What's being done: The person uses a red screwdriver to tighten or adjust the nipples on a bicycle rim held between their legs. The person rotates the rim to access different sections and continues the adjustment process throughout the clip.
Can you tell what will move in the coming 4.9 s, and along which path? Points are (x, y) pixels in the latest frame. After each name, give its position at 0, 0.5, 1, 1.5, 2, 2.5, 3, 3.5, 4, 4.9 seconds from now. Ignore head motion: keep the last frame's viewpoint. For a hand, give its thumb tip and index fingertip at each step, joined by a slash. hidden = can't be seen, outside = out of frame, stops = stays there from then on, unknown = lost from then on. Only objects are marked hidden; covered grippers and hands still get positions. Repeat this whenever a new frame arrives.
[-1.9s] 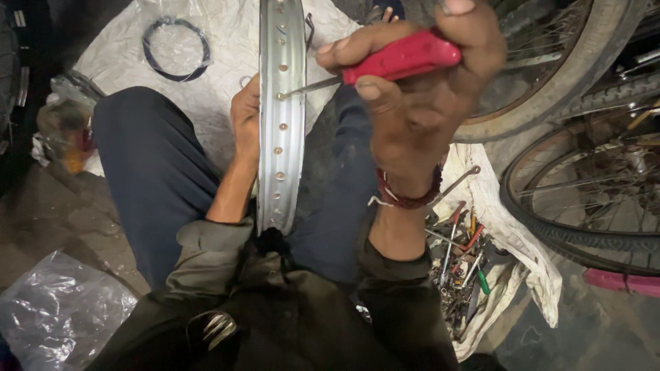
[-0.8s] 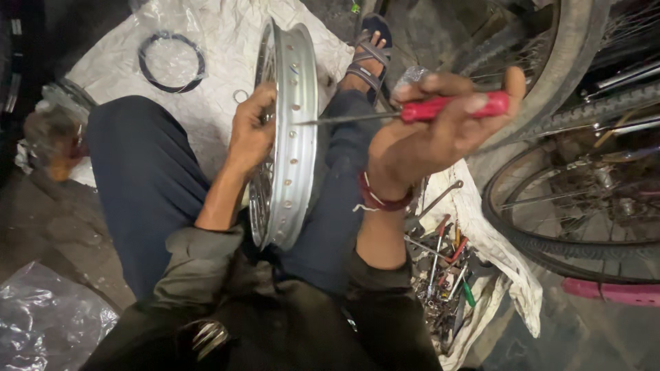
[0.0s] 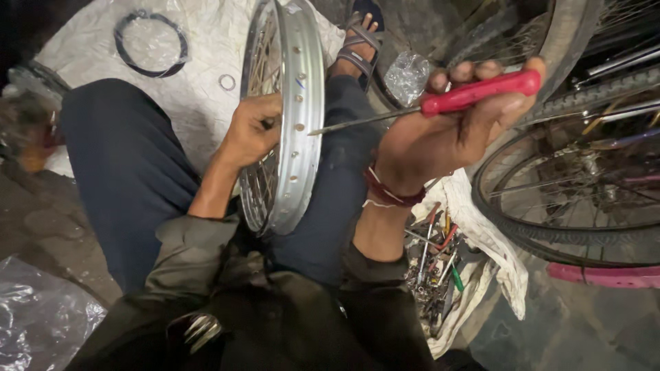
red-handled screwdriver: (431, 105) (424, 110) (381, 75) (358, 49) (346, 36) (361, 42) (360, 43) (335, 56) (323, 57) (291, 62)
silver spoked wheel rim: (284, 115) (278, 122) (271, 120) (271, 122) (263, 120) (265, 120) (270, 120) (272, 119) (277, 121) (278, 126)
right hand: (514, 107)/(527, 74) (522, 123)/(536, 73) (489, 49)/outside outside outside outside outside outside/(374, 21) unknown

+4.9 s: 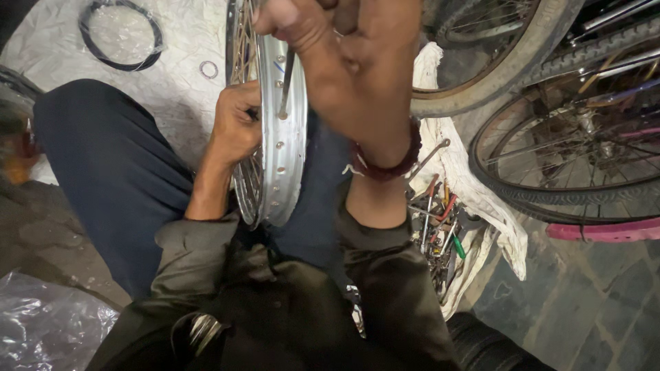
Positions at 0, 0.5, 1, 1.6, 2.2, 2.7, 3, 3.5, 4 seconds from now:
red-handled screwdriver: (293, 41) (296, 45) (308, 47) (328, 39) (309, 28) (323, 35) (308, 37) (294, 24) (303, 33)
left hand: (286, 116)/(288, 108) (287, 116)/(290, 106) (288, 115)/(288, 109) (276, 111)/(280, 105) (271, 110)/(281, 98) (268, 105)/(271, 92) (269, 112)/(274, 99) (270, 114)/(274, 99) (271, 108)/(276, 97)
right hand: outside/(280, 1) (283, 2)/(311, 6) (294, 13)/(322, 9) (301, 3)/(356, 3) (284, 22)/outside (303, 17)/outside (309, 23)/outside (273, 6)/outside outside

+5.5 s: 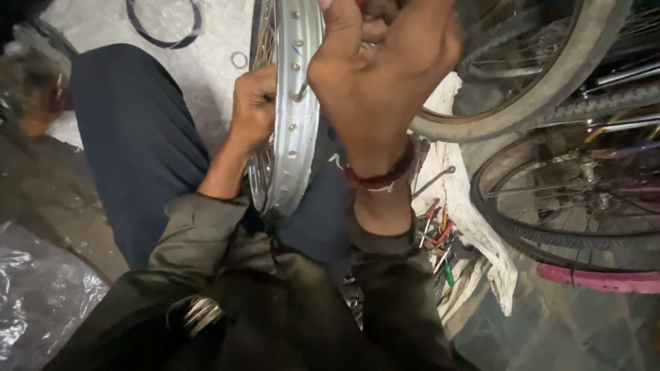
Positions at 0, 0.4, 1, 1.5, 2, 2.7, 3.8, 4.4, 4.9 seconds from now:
red-handled screwdriver: (334, 31) (415, 22) (410, 3) (412, 6) (414, 3) outside outside outside outside
left hand: (296, 101)/(300, 96) (292, 89)/(287, 77) (294, 106)/(302, 78) (290, 106)/(301, 83) (291, 102)/(299, 79) (298, 93)/(282, 70) (294, 91)/(274, 51) (291, 87)/(273, 54) (289, 88)/(272, 51)

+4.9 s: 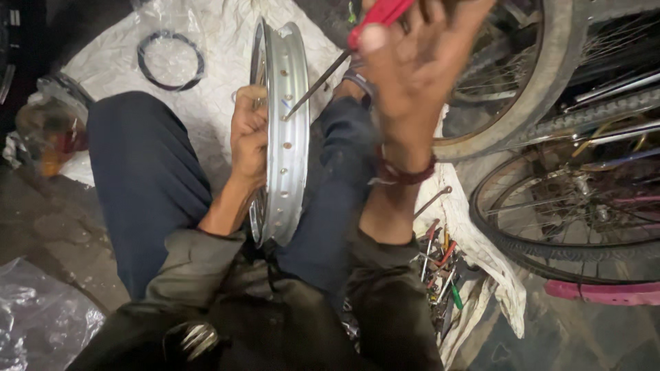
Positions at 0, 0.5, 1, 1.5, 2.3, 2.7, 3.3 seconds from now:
red-handled screwdriver: (357, 41) (363, 39) (366, 42) (361, 51) (366, 47) (364, 56) (368, 57)
right hand: (360, 17)/outside (367, 11)/outside (384, 27)/outside (380, 32)/outside (369, 33)/outside (361, 33)/(444, 5) (382, 47)/outside

